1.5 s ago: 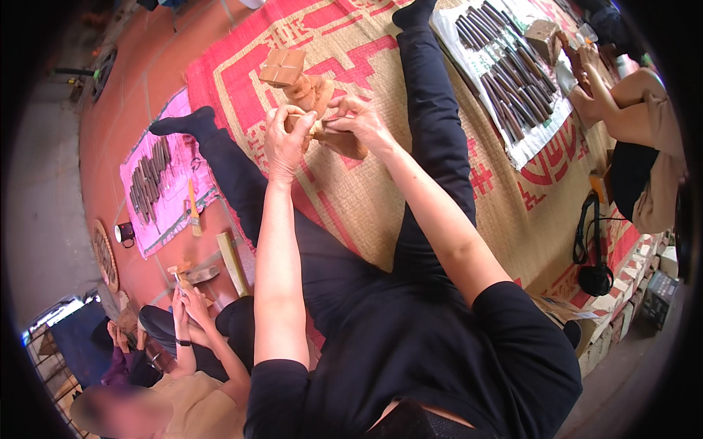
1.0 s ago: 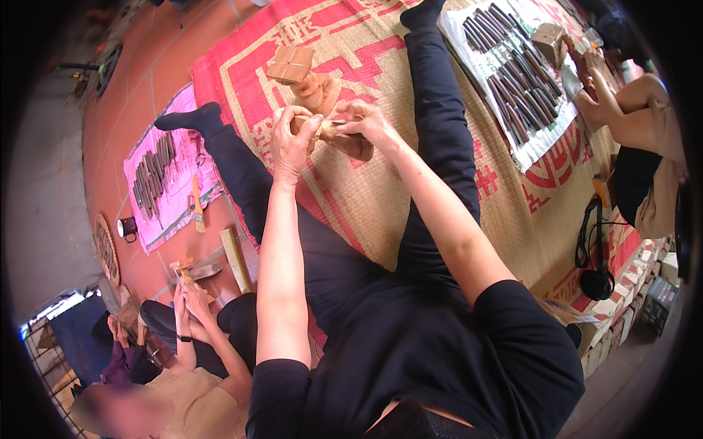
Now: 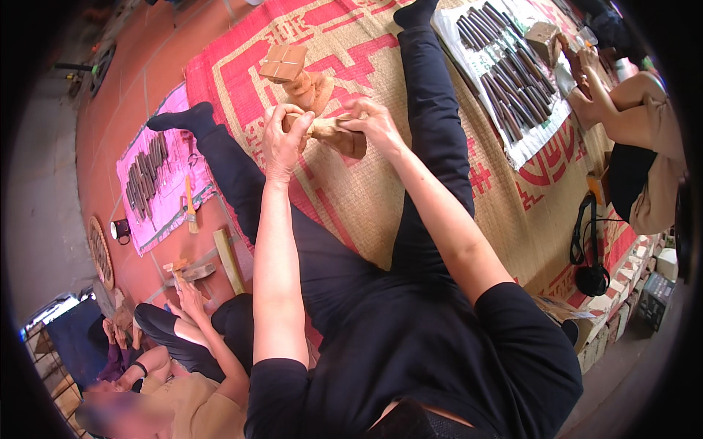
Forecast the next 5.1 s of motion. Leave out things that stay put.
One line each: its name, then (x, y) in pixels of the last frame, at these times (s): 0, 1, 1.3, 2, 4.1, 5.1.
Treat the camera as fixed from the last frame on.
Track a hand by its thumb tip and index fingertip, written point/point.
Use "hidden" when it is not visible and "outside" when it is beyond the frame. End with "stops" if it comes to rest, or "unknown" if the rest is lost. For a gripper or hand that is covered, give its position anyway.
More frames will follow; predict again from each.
carved wooden figurine: (324, 130) (318, 122) (320, 119) (329, 117) (356, 119) (342, 126)
small flat metal scraper: (347, 120) (330, 117) (335, 115) (346, 128) hidden hidden
left hand: (311, 113)/(301, 114) (311, 104)/(300, 106) (316, 99)/(303, 103) (328, 98)/(311, 101) (376, 122)/(353, 110) (356, 118)/(335, 110)
right hand: (342, 125)/(349, 121) (330, 126)/(340, 120) (330, 123)/(342, 116) (342, 133)/(352, 119) (369, 116)/(369, 117) (354, 124)/(357, 121)

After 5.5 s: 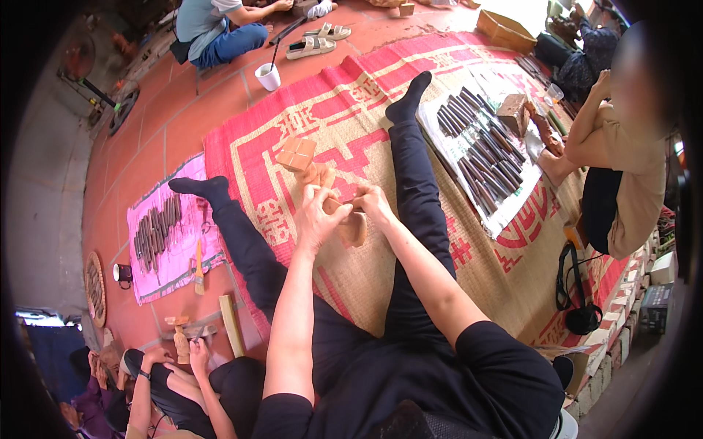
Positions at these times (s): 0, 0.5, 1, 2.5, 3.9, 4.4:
carved wooden figurine: (342, 213) (337, 208) (343, 212) (331, 215) (327, 220) (326, 220)
small flat metal scraper: (356, 207) hidden hidden (344, 208) (333, 206) (339, 211)
left hand: (348, 207)/(332, 201) (350, 208)/(332, 199) (355, 212)/(339, 204) (326, 202)/(315, 200) (323, 215)/(313, 208) (318, 216)/(309, 209)
right hand: (348, 206)/(352, 205) (333, 217)/(334, 207) (347, 209)/(349, 210) (341, 213)/(343, 205) (331, 214)/(333, 203) (339, 214)/(344, 211)

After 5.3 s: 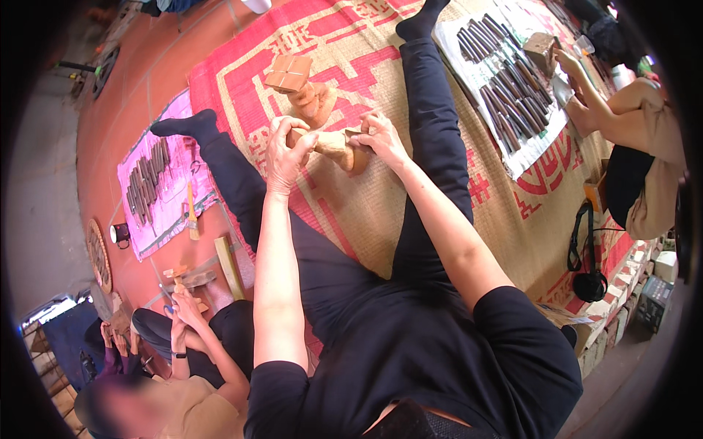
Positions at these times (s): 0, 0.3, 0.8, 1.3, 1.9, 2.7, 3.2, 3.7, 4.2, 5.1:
small flat metal scraper: (355, 133) (357, 130) (355, 130) (349, 131) (360, 120) (357, 131) (339, 126) (330, 128) stops
left hand: (313, 135)/(303, 130) (317, 134)/(307, 129) (316, 130)/(306, 125) (317, 129)/(307, 126) (326, 128)/(312, 125) (323, 120)/(309, 120) (318, 121)/(306, 122) (315, 120)/(304, 121) (317, 119)/(306, 119) (311, 123)/(302, 124)
right hand: (350, 138)/(362, 133) (350, 140)/(361, 135) (353, 131)/(363, 133) (348, 134)/(358, 136) (355, 125)/(362, 125) (349, 135)/(360, 133) (337, 134)/(346, 129) (328, 136)/(338, 128) (331, 140)/(339, 131) (335, 128)/(341, 124)

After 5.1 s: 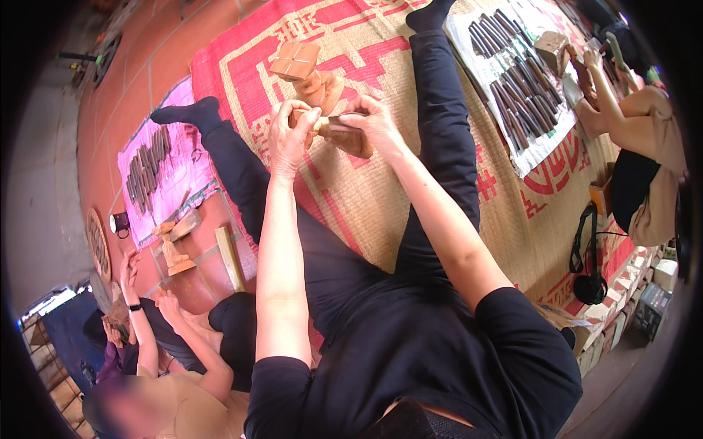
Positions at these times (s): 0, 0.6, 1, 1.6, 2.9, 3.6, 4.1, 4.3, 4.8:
carved wooden figurine: (326, 127) (328, 126) (327, 128) (334, 130) (329, 126) (338, 117) (358, 114) (341, 120) (333, 134)
small flat metal scraper: (338, 119) (333, 120) (335, 119) (360, 121) (353, 116) (367, 117) (378, 120) (381, 117) (328, 117)
left hand: (318, 111)/(308, 112) (320, 113)/(309, 112) (320, 114)/(309, 113) (320, 116)/(310, 115) (311, 108)/(303, 110) (334, 104)/(303, 84) (357, 122)/(330, 79) (341, 111)/(300, 98) (331, 124)/(295, 101)
right hand: (343, 117)/(348, 113) (336, 123)/(347, 120) (334, 124)/(344, 122) (353, 121)/(365, 123) (352, 122)/(364, 119) (360, 119)/(365, 117) (371, 119)/(377, 119) (376, 115)/(379, 118) (323, 115)/(333, 114)

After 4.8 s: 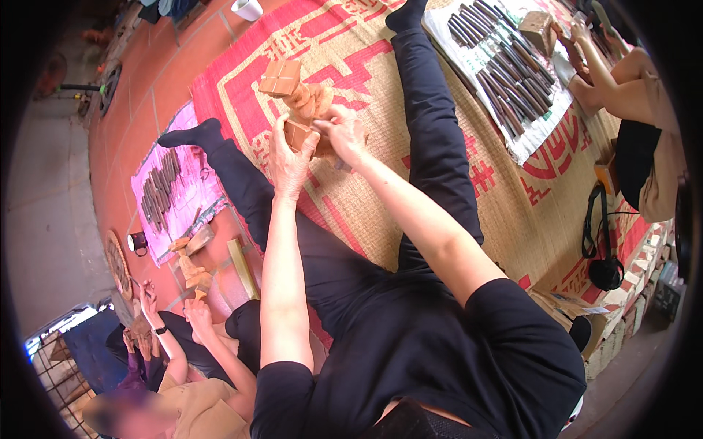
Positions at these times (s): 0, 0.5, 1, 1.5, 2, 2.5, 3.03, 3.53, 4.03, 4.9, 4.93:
small flat metal scraper: (319, 128) (325, 127) (323, 132) (324, 131) (341, 131) (342, 128) (343, 130) (326, 133) (337, 126) (347, 127) (343, 123)
left hand: (319, 135)/(285, 117) (325, 136)/(289, 116) (325, 143)/(289, 121) (331, 146)/(293, 122) (328, 148)/(289, 126) (326, 146)/(289, 125) (333, 145)/(295, 119) (332, 153)/(292, 130) (335, 143)/(296, 119) (340, 138)/(303, 114) (340, 137)/(302, 114)
right hand: (314, 127)/(323, 125) (316, 128)/(329, 128) (315, 133)/(326, 131) (321, 129)/(326, 128) (331, 132)/(337, 132) (330, 132)/(340, 131) (337, 127)/(347, 126) (326, 131)/(331, 128) (333, 123)/(338, 124) (339, 121)/(345, 126) (338, 119)/(344, 124)

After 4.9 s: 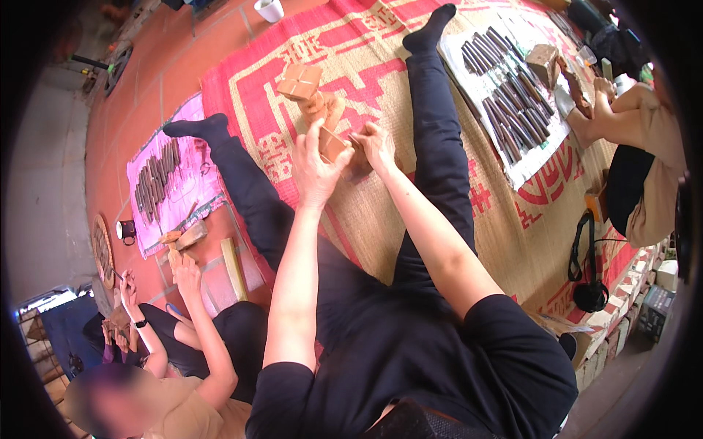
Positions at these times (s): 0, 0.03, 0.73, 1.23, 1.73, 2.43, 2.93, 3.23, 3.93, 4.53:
carved wooden figurine: (345, 153) (343, 150) (333, 148) (332, 149) stops
small flat metal scraper: (356, 139) (352, 136) (348, 144) (345, 144) (339, 139) (341, 141) (342, 134) (344, 136) (334, 134) (368, 135)
left hand: (352, 149)/(318, 121) (351, 148)/(318, 121) (336, 138)/(303, 117) (332, 138)/(301, 116) (326, 140)/(299, 122) (323, 141)/(293, 123) (328, 137)/(299, 117) (330, 139)/(302, 118) (328, 136)/(299, 119) (319, 137)/(291, 123)
right hand: (349, 133)/(354, 139) (348, 131)/(353, 137) (346, 145)/(355, 142) (343, 145)/(349, 139) (335, 143)/(342, 140) (342, 138)/(344, 136) (347, 139)/(347, 133) (345, 142)/(348, 136) (338, 140)/(343, 138) (368, 134)/(363, 131)

